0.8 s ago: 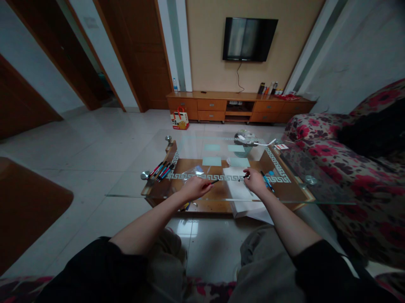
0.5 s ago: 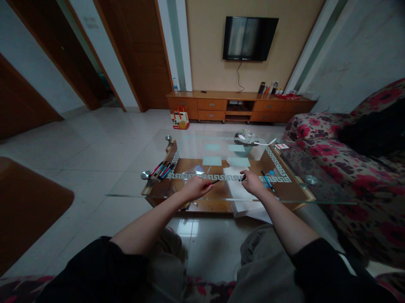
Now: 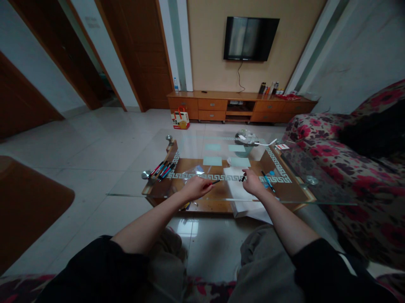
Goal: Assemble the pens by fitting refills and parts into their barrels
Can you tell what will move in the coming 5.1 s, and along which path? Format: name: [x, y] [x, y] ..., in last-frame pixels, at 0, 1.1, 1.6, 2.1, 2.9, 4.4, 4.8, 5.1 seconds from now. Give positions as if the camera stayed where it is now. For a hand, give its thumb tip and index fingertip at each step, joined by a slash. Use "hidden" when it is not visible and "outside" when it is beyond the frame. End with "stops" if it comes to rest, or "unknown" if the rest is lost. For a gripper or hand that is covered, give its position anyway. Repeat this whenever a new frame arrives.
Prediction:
short black pen cap: [216, 182] [216, 186] [217, 186] [217, 184] [219, 184] [222, 176] [225, 174] [229, 170]
left hand: [213, 186]/[207, 189] [215, 189]/[215, 188] [214, 190]/[216, 186] [213, 188]/[214, 186] [214, 186]/[213, 186] [211, 185]/[215, 180] [211, 185]/[214, 180] [211, 185]/[212, 181]
right hand: [247, 181]/[243, 171] [219, 185]/[221, 192] [220, 187]/[218, 188] [220, 184]/[222, 189] [222, 181]/[224, 188] [226, 174]/[227, 175] [229, 172]/[229, 173] [234, 168]/[233, 170]

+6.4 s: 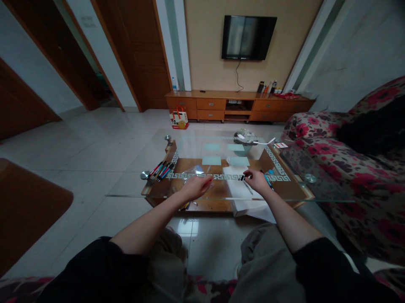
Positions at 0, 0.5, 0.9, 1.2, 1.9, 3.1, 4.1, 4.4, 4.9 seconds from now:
right hand: [247, 178]/[244, 175] [246, 179]/[243, 175] [246, 181]/[244, 172] [248, 170]/[249, 161] [222, 184]/[215, 174] [240, 169]/[239, 164] [238, 180]/[236, 177] [238, 180]/[236, 177] [223, 181]/[217, 176]

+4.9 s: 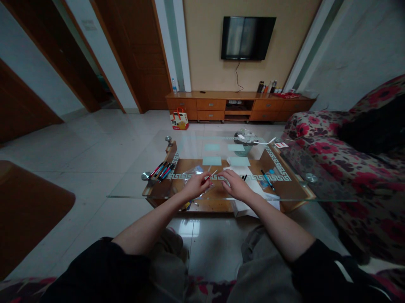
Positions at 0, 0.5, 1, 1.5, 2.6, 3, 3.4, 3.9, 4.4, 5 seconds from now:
thin white pen refill: [214, 173] [216, 173] [219, 174] [224, 166] [230, 165] [231, 177] stops
left hand: [210, 182]/[212, 179] [211, 183]/[213, 178] [211, 186]/[215, 178] [210, 186]/[215, 171] stops
right hand: [223, 182]/[217, 176] [220, 185]/[211, 179] [221, 187]/[210, 181] [224, 182]/[218, 171] [232, 181]/[229, 173] [232, 179]/[227, 172] [233, 180]/[229, 177] [232, 181]/[229, 177] [233, 183]/[230, 179] [230, 179]/[229, 175]

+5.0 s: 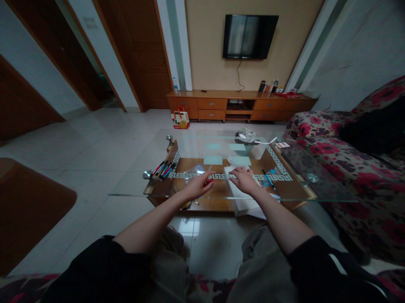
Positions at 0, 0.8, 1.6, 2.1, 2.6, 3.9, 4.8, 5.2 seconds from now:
red pen barrel with black grip: [209, 180] [214, 177] [215, 175] [211, 172] [210, 179] [210, 180] stops
left hand: [213, 184]/[215, 174] [213, 177]/[211, 167] [211, 173]/[210, 169] [208, 175]/[206, 174] [210, 182]/[206, 183] [215, 187]/[207, 188] [211, 189]/[213, 183] [212, 189]/[214, 182]
right hand: [231, 178]/[230, 175] [220, 180]/[220, 179] [222, 179]/[221, 177] [223, 180]/[222, 178] [220, 181]/[218, 180] [224, 179]/[222, 177] [224, 181]/[219, 175] [223, 181]/[220, 181]

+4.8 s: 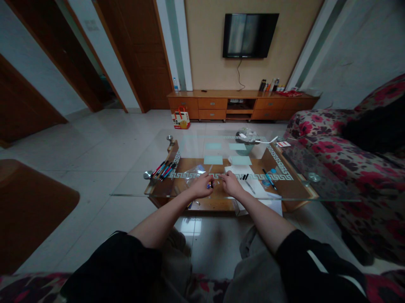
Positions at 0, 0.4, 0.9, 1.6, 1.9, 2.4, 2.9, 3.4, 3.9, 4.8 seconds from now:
left hand: [212, 189]/[214, 183] [213, 189]/[215, 182] [213, 190]/[214, 179] [213, 192]/[214, 178] [214, 188]/[215, 181] [216, 186]/[217, 185] [216, 179]/[216, 181] [217, 175]/[216, 176] stops
right hand: [224, 181]/[219, 176] [223, 181]/[221, 181] [225, 179]/[221, 178] [223, 183]/[219, 180] [224, 183]/[221, 183] [224, 181]/[220, 179] [222, 180]/[220, 179] [217, 181]/[220, 176] [218, 181]/[221, 176] [220, 173]/[223, 173]

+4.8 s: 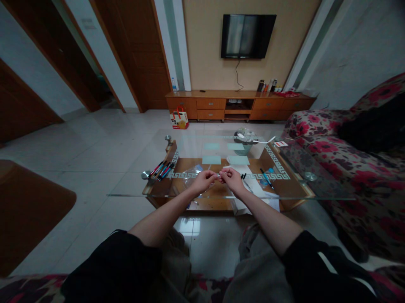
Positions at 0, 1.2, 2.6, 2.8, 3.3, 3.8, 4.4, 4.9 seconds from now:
left hand: [218, 176]/[218, 179] [217, 176]/[217, 178] [210, 182]/[210, 179] [214, 182]/[215, 178] [219, 185]/[219, 182] [219, 183]/[219, 178] [215, 178]/[213, 175] [214, 176]/[210, 166]
right hand: [220, 172]/[223, 173] [215, 177]/[217, 176] [220, 175]/[221, 173] [221, 172]/[222, 171] [222, 171]/[222, 170] [221, 171]/[220, 172] [242, 165]/[237, 158] [250, 166]/[246, 161]

